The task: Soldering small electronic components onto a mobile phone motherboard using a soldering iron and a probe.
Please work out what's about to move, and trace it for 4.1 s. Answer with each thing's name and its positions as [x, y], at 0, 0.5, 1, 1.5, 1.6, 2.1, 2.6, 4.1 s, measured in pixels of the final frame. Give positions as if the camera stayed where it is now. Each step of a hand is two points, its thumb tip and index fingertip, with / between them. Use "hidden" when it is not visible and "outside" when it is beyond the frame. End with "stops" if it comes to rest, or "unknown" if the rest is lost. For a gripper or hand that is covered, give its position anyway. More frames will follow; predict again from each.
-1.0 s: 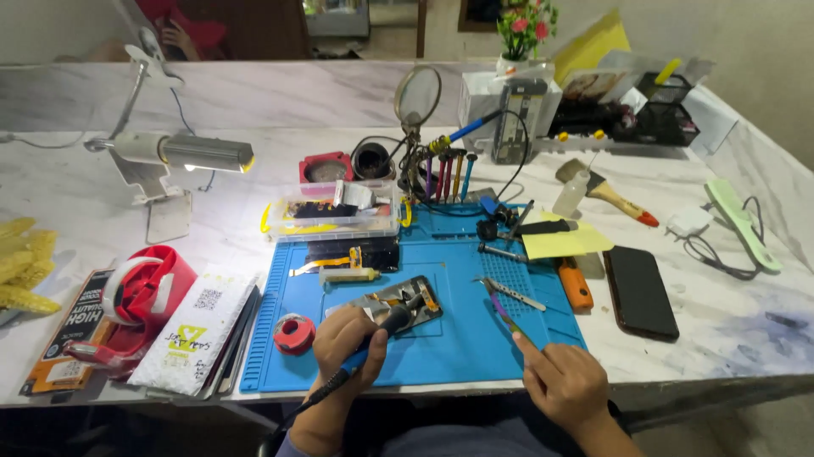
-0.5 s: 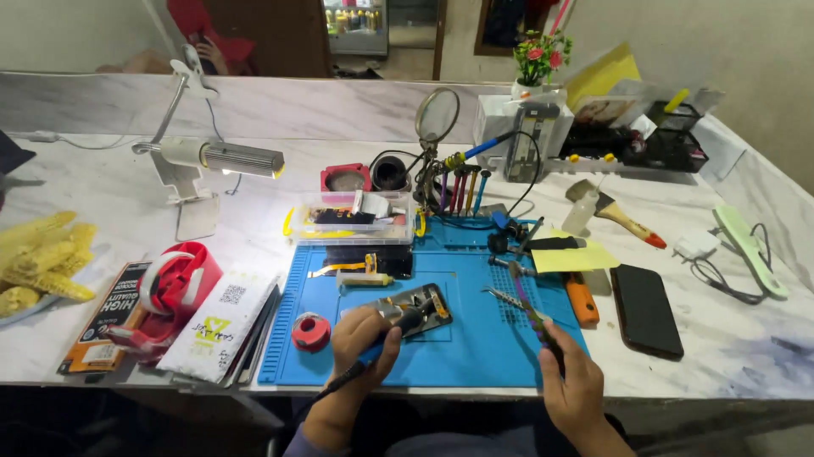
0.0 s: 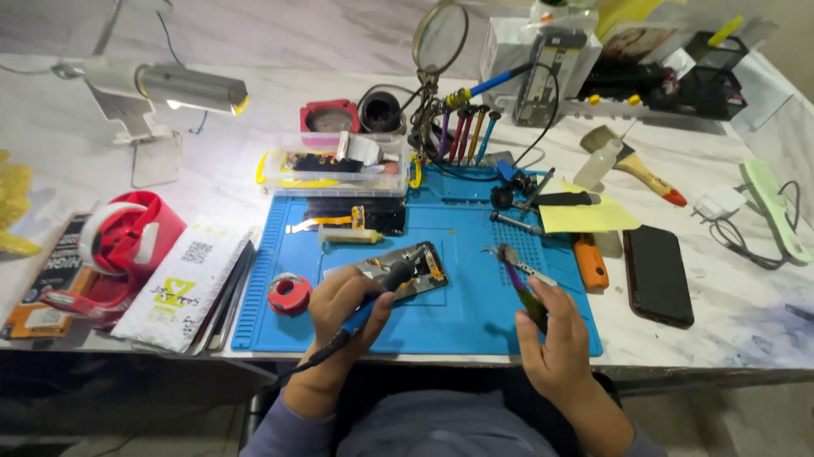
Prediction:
iridescent metal probe tool: [520, 287] [473, 287] [467, 282] [468, 281] [467, 280] [463, 286] [471, 276] [466, 300]
left hand: [389, 298]/[379, 302] [399, 290]/[386, 294] [403, 285]/[391, 290] [393, 287]/[385, 303] [397, 290]/[388, 306] [384, 289]/[378, 307] [377, 286]/[370, 306] [394, 313]/[395, 299]
right hand: [519, 319]/[528, 286] [485, 303]/[479, 275] [482, 307]/[477, 280] [487, 308]/[483, 284] [485, 306]/[481, 285] [483, 307]/[475, 290] [489, 306]/[481, 288] [497, 340]/[489, 307]

